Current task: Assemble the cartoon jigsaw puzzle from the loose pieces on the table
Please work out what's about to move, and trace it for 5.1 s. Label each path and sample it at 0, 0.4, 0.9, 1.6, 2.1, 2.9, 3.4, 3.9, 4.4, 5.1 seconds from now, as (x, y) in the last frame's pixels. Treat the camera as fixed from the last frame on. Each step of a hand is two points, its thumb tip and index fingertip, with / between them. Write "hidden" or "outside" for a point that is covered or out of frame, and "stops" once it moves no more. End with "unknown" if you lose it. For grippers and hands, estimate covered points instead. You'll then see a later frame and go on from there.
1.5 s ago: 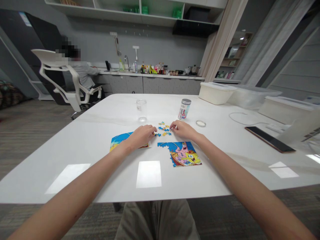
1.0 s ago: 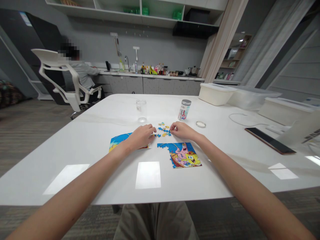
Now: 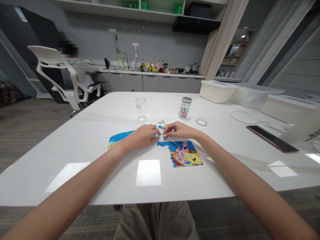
light blue puzzle piece: hidden hidden hidden hidden hidden (170, 130) (166, 127) (166, 135) (165, 136) (166, 138)
left hand: (156, 137)/(158, 136) (155, 136)/(157, 136) (155, 136)/(156, 135) (156, 136)/(160, 135) (155, 136)/(160, 135) (156, 136)/(160, 136) (160, 137)/(164, 131) (167, 138)/(165, 138) (166, 138)/(164, 138) (164, 140)/(164, 138)
right hand: (166, 136)/(164, 137) (170, 133)/(167, 134) (170, 129)/(169, 128) (170, 129)/(170, 130) (169, 131)/(170, 130) (171, 132)/(169, 131) (166, 131)/(167, 127) (165, 138)/(164, 135) (167, 139)/(165, 133) (168, 140)/(165, 133)

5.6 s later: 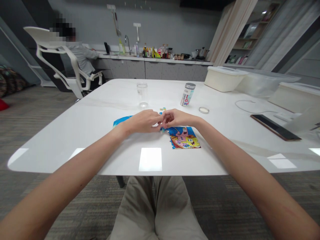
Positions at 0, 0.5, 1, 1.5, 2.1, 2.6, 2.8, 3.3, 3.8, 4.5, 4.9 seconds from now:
left hand: (162, 126)/(159, 126) (163, 134)/(160, 129) (161, 132)/(164, 134) (159, 135)/(158, 136) (158, 134)/(158, 134) (156, 129)/(157, 131) (155, 129)/(157, 131) (155, 133)/(155, 137) (157, 132)/(160, 128) (156, 132)/(158, 130) (155, 128)/(158, 128)
right hand: (165, 128)/(162, 123) (163, 131)/(162, 128) (166, 127)/(165, 128) (167, 131)/(165, 130) (167, 131)/(165, 130) (167, 131)/(166, 130) (167, 131)/(165, 129) (167, 131)/(165, 130) (167, 131)/(165, 130) (167, 129)/(165, 129) (166, 125)/(164, 125)

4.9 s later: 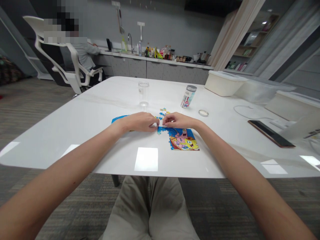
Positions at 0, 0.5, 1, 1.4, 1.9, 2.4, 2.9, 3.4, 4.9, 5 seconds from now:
left hand: (154, 128)/(157, 129) (154, 126)/(156, 125) (155, 126)/(157, 123) (155, 124)/(157, 118) (155, 124)/(154, 121) (152, 121)/(152, 121) (152, 121)/(153, 121) (153, 120)/(153, 122) (152, 119)/(156, 118) (152, 119)/(156, 118)
right hand: (166, 125)/(163, 126) (167, 118)/(166, 111) (169, 118)/(165, 116) (170, 117)/(166, 117) (171, 117)/(169, 117) (173, 113)/(173, 114) (171, 113)/(168, 113) (168, 109)/(166, 113) (169, 116)/(164, 116) (169, 116)/(164, 116)

